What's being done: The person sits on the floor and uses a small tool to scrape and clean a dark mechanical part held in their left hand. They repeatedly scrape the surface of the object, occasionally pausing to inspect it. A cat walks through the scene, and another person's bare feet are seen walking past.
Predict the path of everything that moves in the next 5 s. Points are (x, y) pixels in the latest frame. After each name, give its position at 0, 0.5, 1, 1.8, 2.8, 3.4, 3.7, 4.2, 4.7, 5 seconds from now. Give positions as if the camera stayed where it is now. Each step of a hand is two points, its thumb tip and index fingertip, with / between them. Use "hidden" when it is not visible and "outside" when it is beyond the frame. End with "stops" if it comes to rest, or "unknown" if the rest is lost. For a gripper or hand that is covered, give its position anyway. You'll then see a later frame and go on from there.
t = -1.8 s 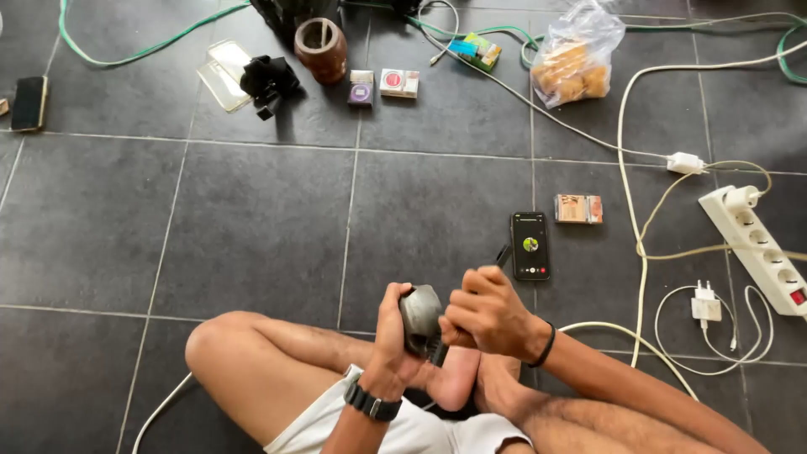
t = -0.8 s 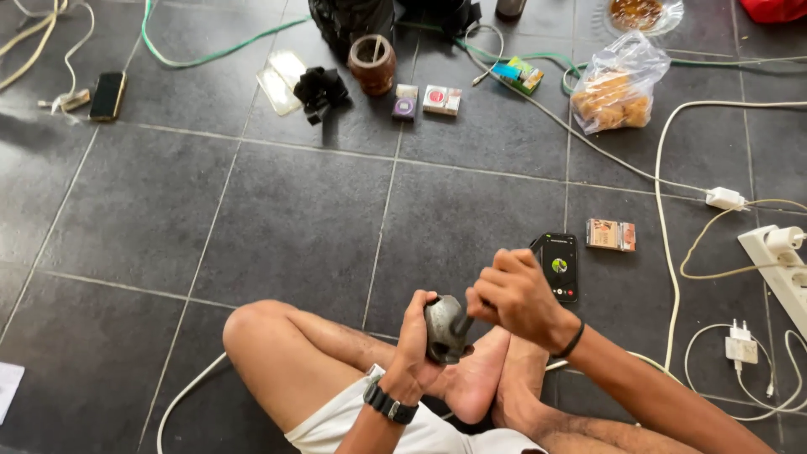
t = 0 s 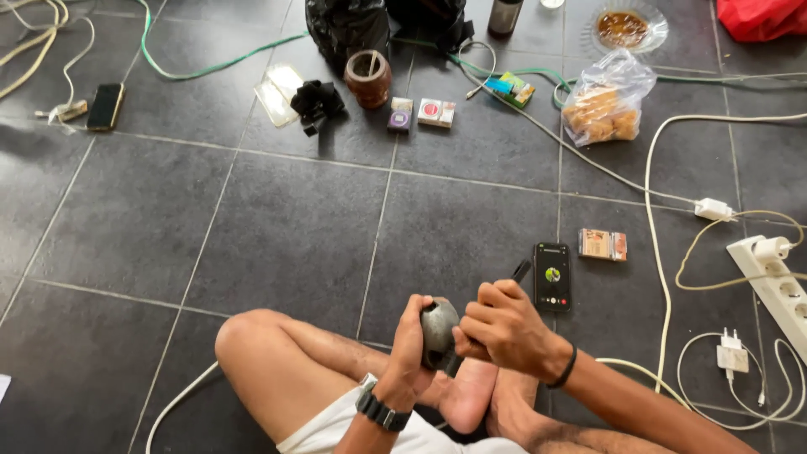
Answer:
small black cleaning brush: (488, 313) (498, 300) (503, 299) (493, 300) (499, 288) (487, 315) (490, 299) (497, 292) (493, 300) (484, 314)
left hand: (431, 298)/(441, 308) (416, 282)/(446, 290) (429, 292)/(454, 303) (427, 294)/(455, 304) (426, 303)/(452, 312) (427, 303)/(452, 313) (423, 301)/(449, 311) (425, 305)/(451, 314) stops
right hand: (453, 324)/(480, 335) (469, 293)/(489, 318) (465, 295)/(488, 319) (452, 314)/(469, 329) (469, 285)/(494, 304) (450, 329)/(477, 337) (464, 296)/(485, 318) (467, 287)/(490, 310) (464, 302)/(485, 325) (451, 323)/(475, 338)

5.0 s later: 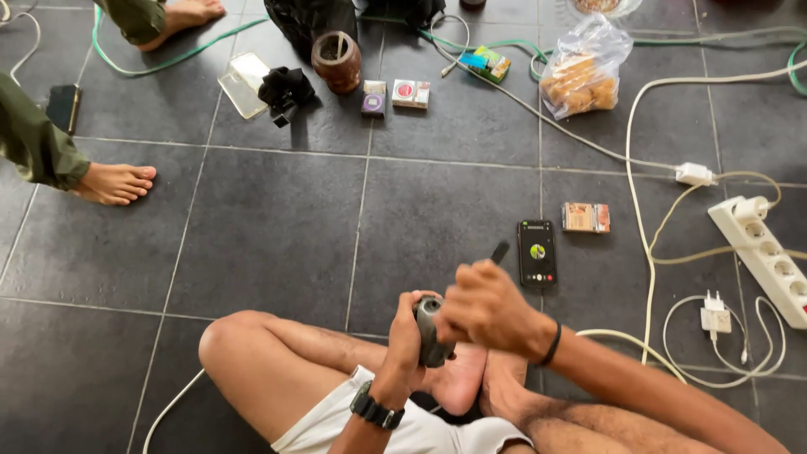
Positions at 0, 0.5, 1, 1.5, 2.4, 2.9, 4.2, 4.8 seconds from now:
dark gray rounded metal part: (431, 330) (429, 314) (435, 313) (435, 303) (430, 302) (426, 308) (434, 311) (423, 307)
small black cleaning brush: (469, 298) (486, 267) (493, 254) (496, 254) (479, 252) (483, 256) (472, 268) (491, 248)
left hand: (418, 294)/(441, 301) (411, 276)/(427, 280) (416, 269)/(433, 278) (403, 267)/(435, 262) (397, 269)/(432, 266) (396, 274)/(429, 274) (405, 278)/(436, 282) (391, 272)/(427, 274)
right hand: (436, 309)/(461, 323) (461, 261)/(487, 286) (461, 252)/(489, 275) (456, 256)/(484, 277) (450, 247)/(470, 274) (453, 251)/(476, 276) (438, 273)/(454, 290) (458, 239)/(483, 265)

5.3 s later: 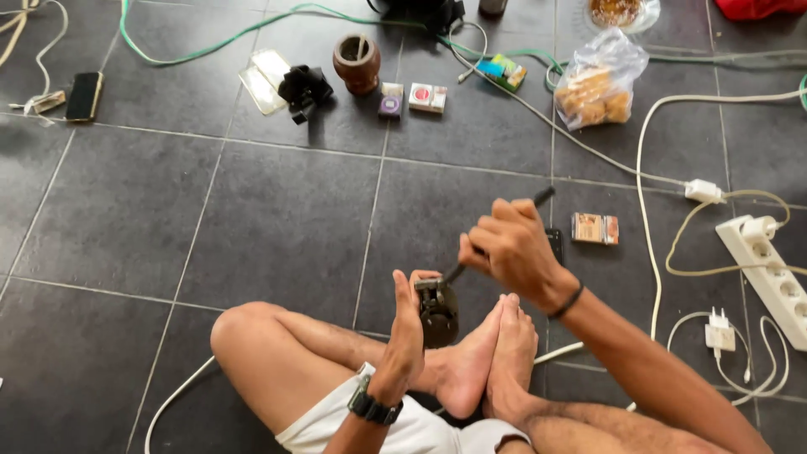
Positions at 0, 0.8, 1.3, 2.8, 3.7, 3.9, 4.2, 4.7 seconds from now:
dark gray rounded metal part: (436, 313) (431, 278) (429, 281) (426, 292) (422, 296) (423, 303) (422, 296) (416, 288)
small black cleaning brush: (497, 237) (474, 267) (478, 268) (468, 279) (465, 279) (468, 289) (465, 282) (466, 277)
left hand: (395, 274)/(441, 282) (415, 278)/(413, 241) (424, 270)/(424, 246) (412, 273)/(425, 262) (407, 277)/(422, 268) (409, 283)/(421, 274) (405, 276)/(420, 265) (397, 270)/(411, 261)
right hand: (467, 231)/(489, 256) (444, 289)/(466, 277) (460, 277)/(461, 279) (449, 289)/(456, 284) (441, 288)/(449, 289) (440, 300)/(448, 298) (439, 290)/(450, 287) (438, 287)/(447, 284)

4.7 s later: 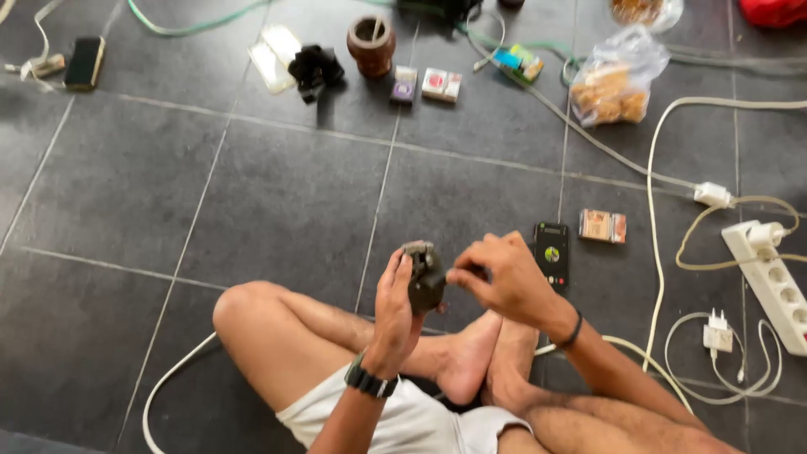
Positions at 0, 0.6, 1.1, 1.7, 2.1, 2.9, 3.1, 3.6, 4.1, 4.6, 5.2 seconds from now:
dark gray rounded metal part: (425, 277) (422, 279) (421, 278) (421, 282) (422, 288) (424, 287) (421, 286) (424, 288) (427, 291) (425, 295) (421, 288)
small black cleaning brush: (477, 269) (479, 266) (478, 264) (475, 271) (469, 283) (479, 270) (483, 261) (479, 277) (476, 284) (470, 292) (479, 275)
left hand: (406, 259)/(420, 250) (403, 256)/(420, 253) (404, 257)/(418, 252) (405, 261)/(415, 255) (407, 263)/(420, 257) (410, 267)/(419, 262) (407, 266)/(420, 262) (410, 266)/(423, 263) (414, 267)/(427, 267) (409, 265)/(422, 269) (406, 265)/(419, 263)
right hand: (449, 277)/(457, 274) (451, 273)/(466, 271) (448, 277)/(462, 269) (442, 291)/(459, 279) (434, 314)/(453, 303) (446, 289)/(464, 281) (450, 281)/(467, 273) (445, 293)/(461, 286) (441, 309)/(455, 301) (433, 322)/(451, 312) (445, 292)/(461, 284)

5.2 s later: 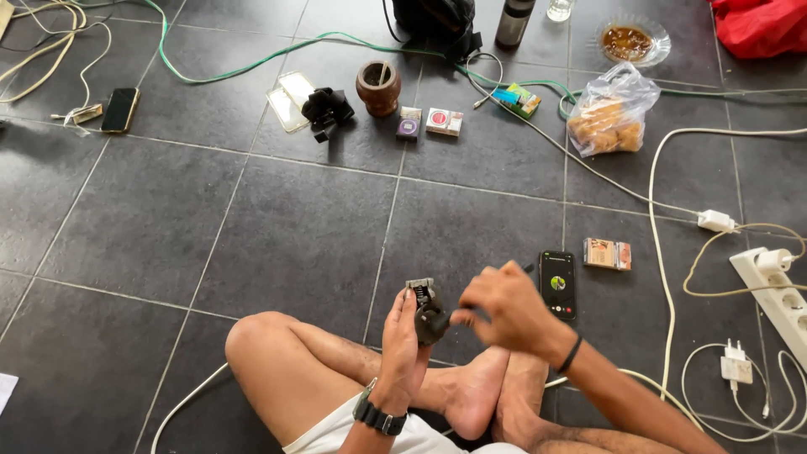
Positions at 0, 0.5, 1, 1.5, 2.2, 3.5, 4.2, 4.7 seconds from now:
dark gray rounded metal part: (427, 313) (428, 313) (431, 313) (426, 305) (435, 307) (435, 296) (429, 296) (440, 317)
small black cleaning brush: (484, 300) (476, 312) (474, 310) (476, 310) (479, 301) (504, 274) (496, 289) (504, 279)
left hand: (412, 291)/(425, 288) (410, 285)/(425, 289) (415, 287)/(429, 291) (409, 282)/(425, 285) (420, 285)/(434, 287) (415, 272)/(438, 263) (407, 272)/(436, 261) (433, 290)/(458, 291)
right hand: (451, 317)/(466, 309) (441, 340)/(458, 329) (439, 336)/(454, 328) (444, 331)/(464, 322) (439, 337)/(467, 317) (466, 292)/(493, 285) (458, 313)/(487, 300) (479, 271)/(497, 291)

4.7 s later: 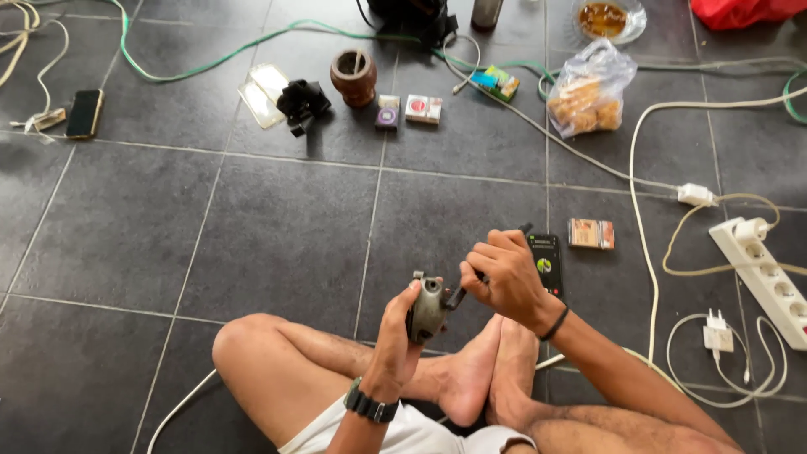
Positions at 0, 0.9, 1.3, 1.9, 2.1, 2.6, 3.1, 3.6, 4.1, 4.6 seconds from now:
dark gray rounded metal part: (427, 308) (432, 306) (434, 304) (431, 300) (428, 303) (417, 285) (408, 282) (406, 280) (410, 282) (414, 291)
small black cleaning brush: (489, 266) (490, 262) (489, 274) (475, 295) (478, 294) (482, 266) (483, 266) (478, 272) (482, 261) (465, 288)
left hand: (419, 282)/(445, 281) (423, 268)/(433, 291) (423, 262)/(438, 287) (419, 265)/(436, 281) (410, 266)/(432, 280) (390, 260)/(412, 272) (385, 269)/(406, 265) (385, 266)/(412, 256) (388, 269)/(418, 259) (398, 269)/(423, 269)
right hand: (464, 260)/(482, 278) (456, 260)/(483, 278) (446, 275)/(477, 294) (433, 299)/(464, 316) (438, 306)/(464, 312) (451, 260)/(474, 289) (448, 258)/(472, 286) (451, 265)/(469, 288) (457, 250)/(478, 276) (429, 296)/(458, 304)

